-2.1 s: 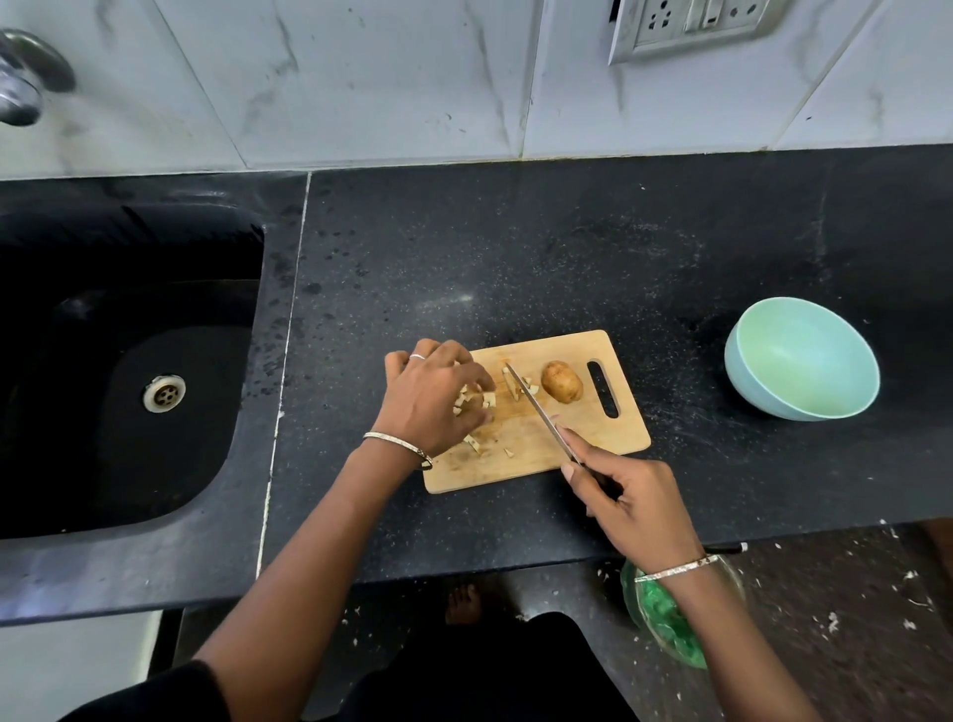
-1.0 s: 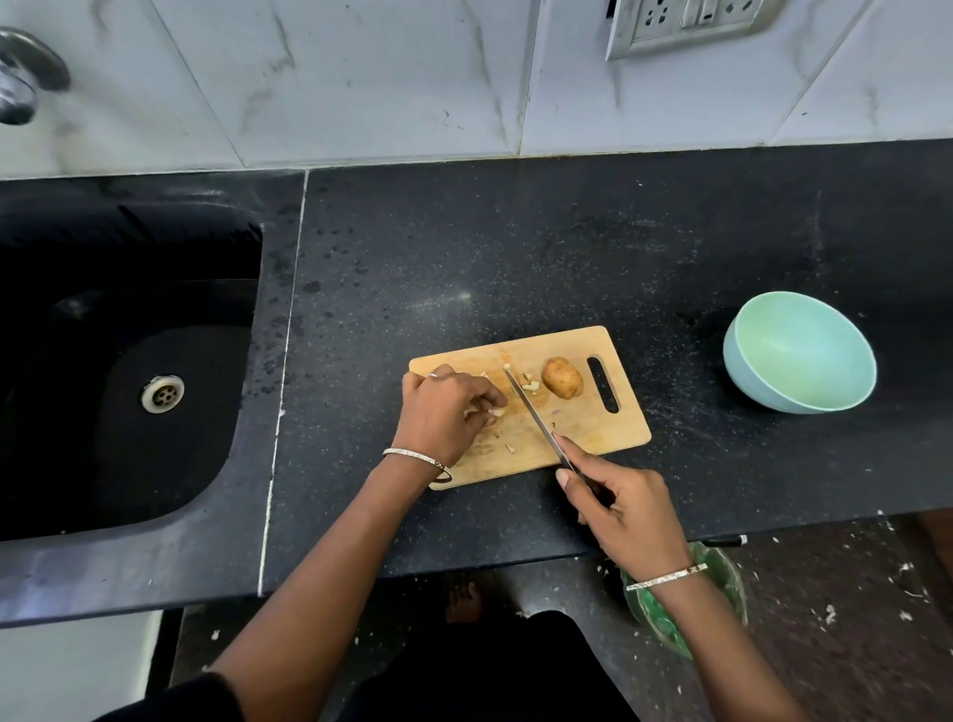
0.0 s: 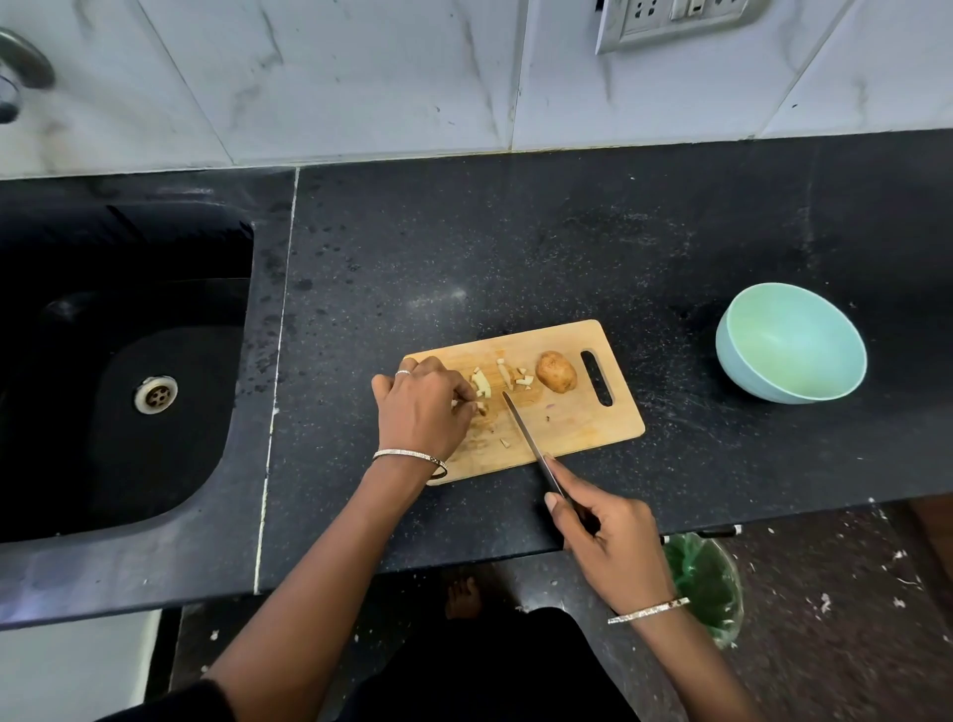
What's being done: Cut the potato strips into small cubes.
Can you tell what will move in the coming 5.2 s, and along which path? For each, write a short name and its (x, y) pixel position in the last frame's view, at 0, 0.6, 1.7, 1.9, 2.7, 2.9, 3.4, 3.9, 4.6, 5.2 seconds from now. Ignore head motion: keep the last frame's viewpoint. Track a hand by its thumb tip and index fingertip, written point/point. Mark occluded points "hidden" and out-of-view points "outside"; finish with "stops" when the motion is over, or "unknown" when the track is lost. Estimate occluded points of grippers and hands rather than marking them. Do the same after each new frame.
kitchen knife: (539, 454) (541, 460) (538, 457) (515, 460) (558, 415) (556, 416) (544, 423) (526, 417) (523, 413) (517, 412)
chopped potato pieces: (478, 390) (483, 387) (472, 391) (472, 391) (502, 378) (498, 379) (492, 381) (489, 381) stops
left hand: (472, 397)/(471, 395) (491, 405)/(488, 403) (455, 395)/(463, 395) (446, 400)/(461, 386) (512, 380)/(504, 360) (510, 385)/(498, 367) (493, 387)/(485, 378) (495, 382)/(487, 375) stops
right hand: (551, 496)/(546, 450) (554, 503)/(548, 459) (553, 499)/(542, 459) (532, 501)/(519, 462) (571, 455)/(568, 415) (571, 456)/(565, 417) (554, 453)/(544, 420) (538, 445)/(527, 409) (538, 441)/(527, 404) (525, 440)/(516, 409)

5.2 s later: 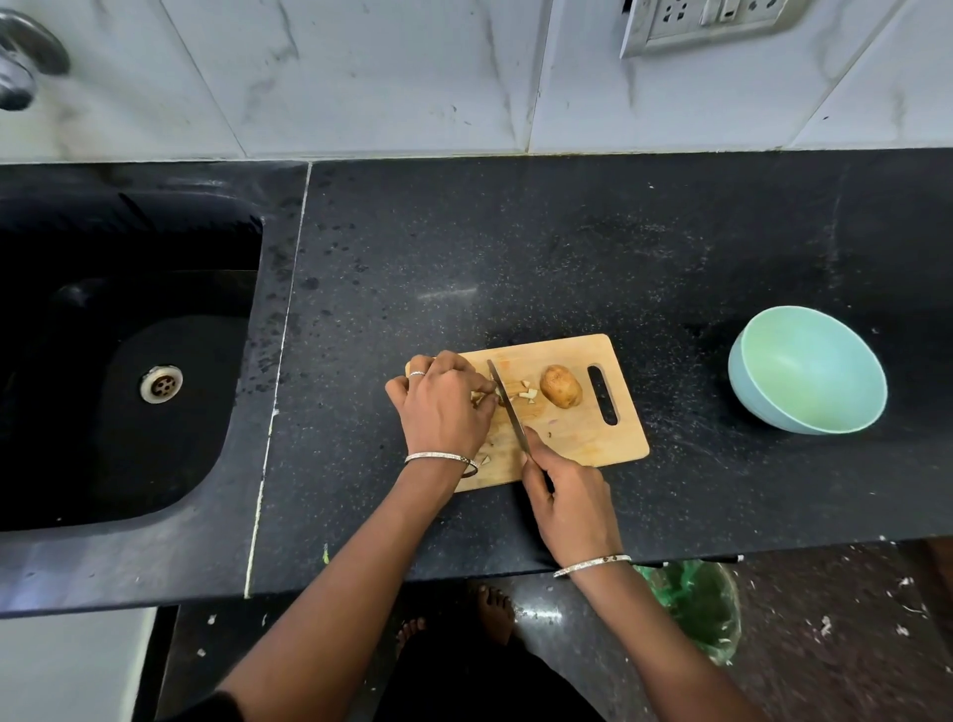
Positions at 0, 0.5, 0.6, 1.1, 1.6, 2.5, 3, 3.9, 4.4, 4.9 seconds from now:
kitchen knife: (518, 427) (515, 437) (523, 448) (541, 441) (560, 434) (540, 441) (541, 458) (538, 470) (548, 451) (523, 452)
chopped potato pieces: (484, 395) (481, 393) (480, 394) (499, 401) (523, 395) (483, 401) (487, 402) (484, 399) (475, 408) (458, 412)
left hand: (492, 391)/(489, 383) (482, 390)/(479, 383) (479, 395)/(477, 385) (501, 406)/(504, 397) (511, 397)/(498, 385) (487, 408)/(484, 404) (490, 416)/(489, 407) (485, 416)/(478, 420) (459, 399)/(468, 391) (405, 403)/(423, 378)
right hand: (525, 457)/(518, 424) (520, 472)/(518, 426) (529, 486)/(521, 442) (556, 472)/(546, 439) (567, 463)/(558, 427) (550, 471)/(541, 435) (556, 496)/(543, 458) (553, 503)/(537, 458) (552, 480)/(542, 442) (530, 478)/(520, 443)

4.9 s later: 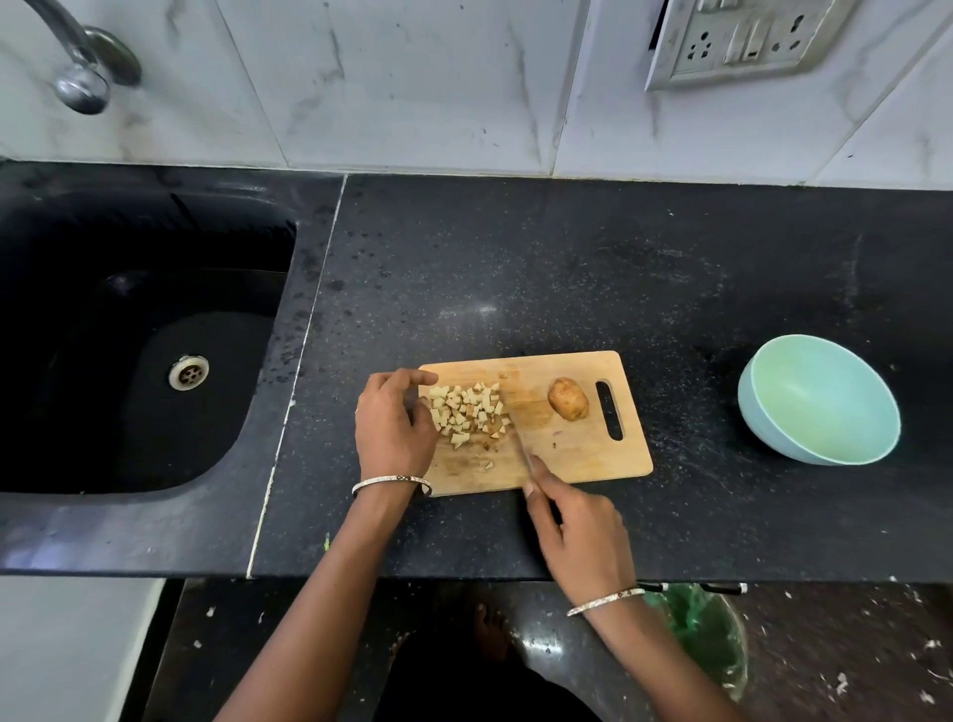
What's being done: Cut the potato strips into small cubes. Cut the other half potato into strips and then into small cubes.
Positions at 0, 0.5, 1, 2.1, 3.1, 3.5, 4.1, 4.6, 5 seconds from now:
kitchen knife: (526, 459) (509, 456) (537, 445) (536, 436) (640, 422) (579, 431) (562, 405) (566, 423) (576, 445)
chopped potato pieces: (465, 412) (465, 414) (483, 419) (478, 401) (450, 406) stops
brown potato half: (567, 399) (567, 399) (567, 399) (567, 399) (560, 399) (544, 405) stops
left hand: (415, 402)/(434, 379) (444, 399)/(455, 387) (484, 396)/(482, 389) (511, 385)/(501, 389) (572, 412)/(557, 385) (555, 420)/(549, 389) (549, 413)/(548, 391) (550, 415)/(568, 393) (548, 416)/(558, 406)
right hand: (531, 484)/(523, 450) (517, 486)/(509, 453) (542, 475)/(538, 441) (544, 463)/(532, 435) (644, 457)/(636, 442) (583, 473)/(588, 411) (570, 450)/(571, 393) (580, 484)/(583, 414) (589, 504)/(590, 433)

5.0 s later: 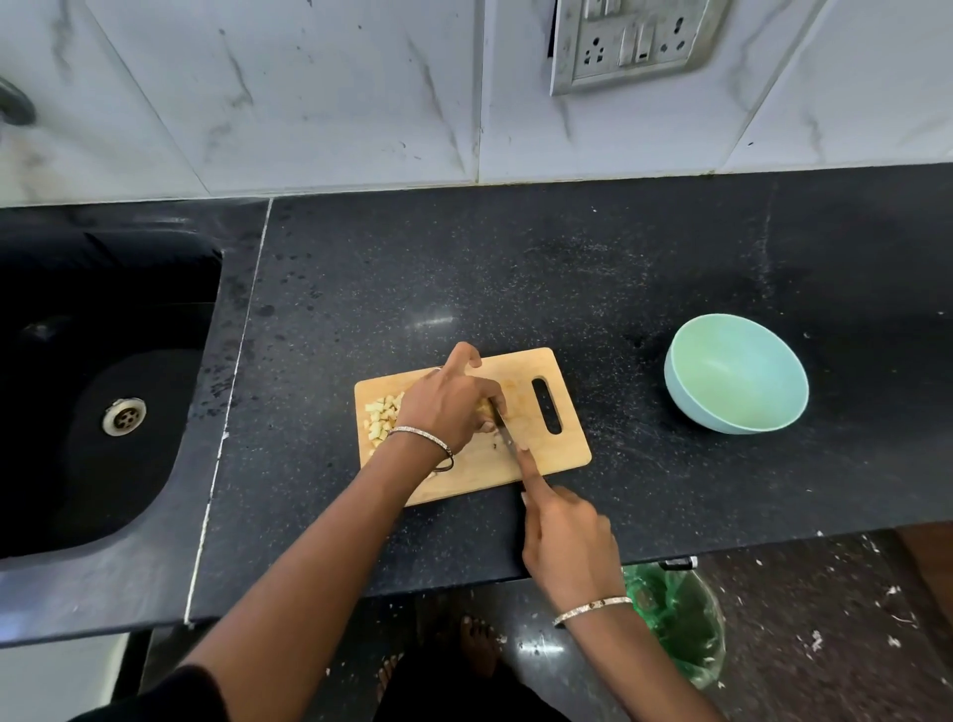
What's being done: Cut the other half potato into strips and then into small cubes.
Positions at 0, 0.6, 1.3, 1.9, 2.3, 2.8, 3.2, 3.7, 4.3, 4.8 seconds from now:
kitchen knife: (511, 444) (509, 434) (498, 429) (533, 474) (503, 434) (485, 405) (494, 433) (530, 474) (486, 427) (486, 429)
left hand: (487, 419)/(495, 407) (491, 421)/(474, 401) (491, 418)/(485, 386) (490, 424)/(481, 374) (478, 426)/(472, 401) (476, 427)/(470, 406) (478, 423)/(482, 384) (480, 423)/(482, 384) (475, 423)/(462, 406) (472, 421)/(463, 410)
right hand: (528, 500)/(522, 430) (522, 474)/(509, 412) (513, 488)/(505, 419) (547, 526)/(538, 457) (517, 473)/(508, 408) (498, 451)/(492, 390) (509, 495)/(502, 422) (545, 525)/(536, 454) (504, 487)/(497, 413) (502, 492)/(497, 420)

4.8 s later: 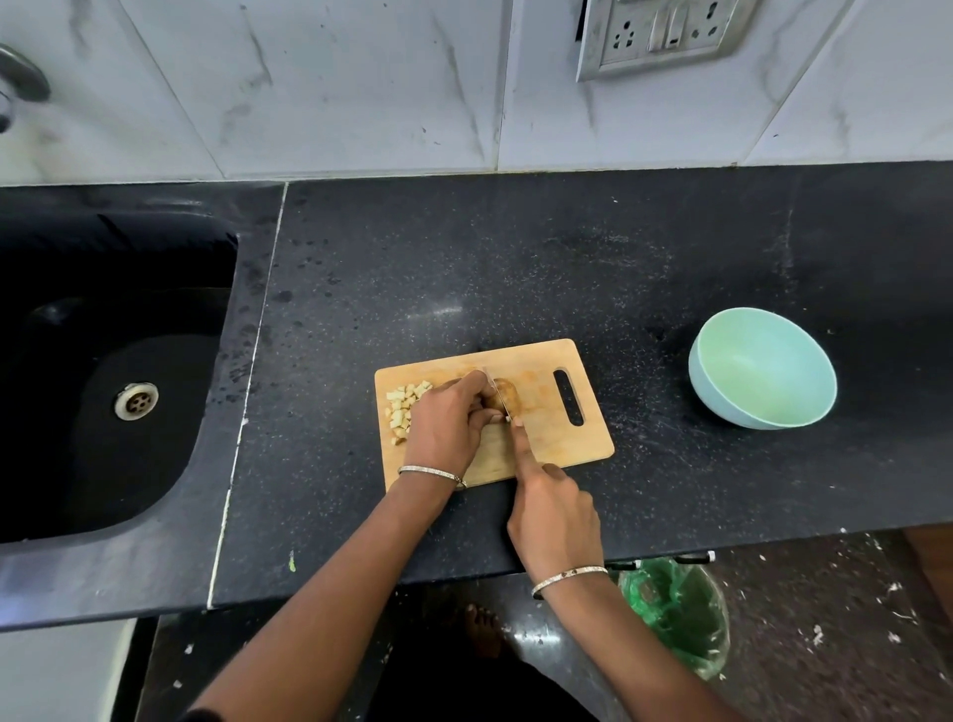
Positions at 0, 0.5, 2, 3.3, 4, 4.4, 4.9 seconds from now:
kitchen knife: (511, 420) (521, 439) (506, 418) (502, 428) (577, 429) (544, 423) (518, 402)
left hand: (494, 412)/(486, 400) (500, 414)/(491, 400) (490, 411)/(483, 397) (484, 410)/(484, 400) (494, 403)/(525, 393) (510, 420)/(502, 370) (503, 404)/(500, 381)
right hand: (526, 484)/(522, 411) (534, 495)/(537, 423) (522, 475)/(523, 406) (521, 497)/(515, 420) (581, 476)/(581, 413) (553, 460)/(552, 397) (531, 447)/(525, 389)

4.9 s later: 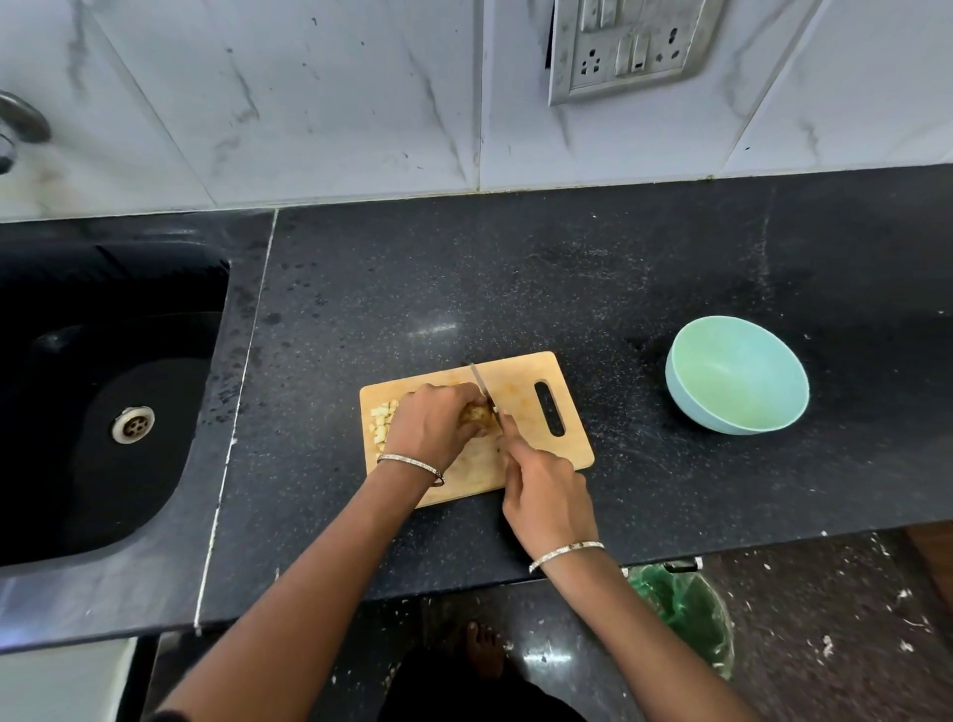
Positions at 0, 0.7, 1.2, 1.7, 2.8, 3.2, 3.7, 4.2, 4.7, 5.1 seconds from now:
kitchen knife: (496, 414) (496, 425) (500, 434) (502, 435) (499, 436) (491, 417) (489, 418) (493, 423) (506, 458) (496, 438)
left hand: (484, 417)/(481, 394) (480, 418)/(481, 398) (482, 427)/(497, 383) (482, 435)/(501, 414) (478, 426)/(476, 396) (477, 420)/(488, 378) (477, 420)/(499, 380) (472, 424)/(492, 415) (479, 426)/(498, 414) (471, 431)/(468, 377)
right hand: (510, 457)/(502, 401) (509, 471)/(506, 409) (512, 481)/(511, 414) (515, 490)/(513, 424) (512, 479)/(509, 414) (499, 463)/(501, 399) (499, 471)/(499, 406) (501, 485)/(503, 409) (523, 526)/(530, 453) (509, 482)/(510, 415)

